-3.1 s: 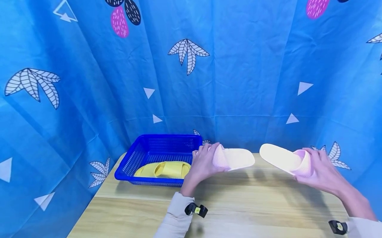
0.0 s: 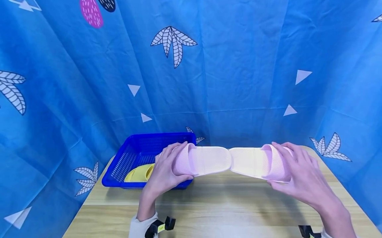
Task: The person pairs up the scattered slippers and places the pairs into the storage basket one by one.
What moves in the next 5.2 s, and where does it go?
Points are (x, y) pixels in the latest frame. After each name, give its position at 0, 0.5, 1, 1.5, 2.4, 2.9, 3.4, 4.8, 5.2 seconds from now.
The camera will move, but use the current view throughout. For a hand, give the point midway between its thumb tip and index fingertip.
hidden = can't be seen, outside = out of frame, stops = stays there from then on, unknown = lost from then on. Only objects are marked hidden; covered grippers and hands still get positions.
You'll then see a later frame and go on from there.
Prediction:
pink slipper: (198, 161) (200, 161) (206, 163) (213, 165) (220, 169) (223, 171) (227, 174) stops
pink slipper: (262, 163) (256, 163) (252, 165) (248, 166) (244, 170) (240, 172) (237, 175) (233, 179) (233, 177)
left hand: (187, 161) (190, 161) (196, 163) (202, 165) (211, 169) (214, 171) (218, 173) (222, 176) (221, 175)
right hand: (269, 165) (264, 165) (260, 166) (256, 167) (248, 171) (244, 173) (240, 176) (234, 180) (235, 179)

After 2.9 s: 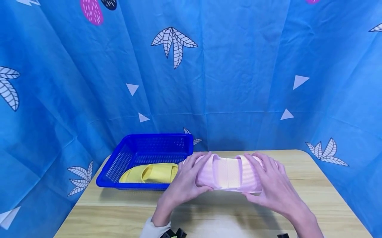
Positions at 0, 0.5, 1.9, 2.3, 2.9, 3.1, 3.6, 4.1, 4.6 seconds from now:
pink slipper: (220, 173) (225, 176) (226, 178) (225, 177) (228, 174) stops
pink slipper: (238, 175) (234, 177) (231, 181) (230, 180) (233, 178) stops
left hand: (211, 173) (216, 175) (219, 178) (219, 177) (192, 166) (184, 168) (159, 175) (137, 180) (124, 182)
right hand: (242, 176) (237, 179) (231, 182) (232, 181) (235, 179) (236, 179) stops

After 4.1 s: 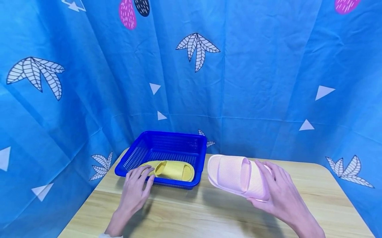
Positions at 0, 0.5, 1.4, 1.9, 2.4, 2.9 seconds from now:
pink slipper: (241, 176) (241, 176) (237, 166) (219, 153) (194, 143) (177, 141)
pink slipper: (247, 180) (246, 181) (242, 172) (224, 158) (198, 146) (181, 143)
left hand: (151, 173) (139, 173) stops
right hand: (250, 182) (250, 182) (247, 171) (228, 156) (202, 144) (181, 140)

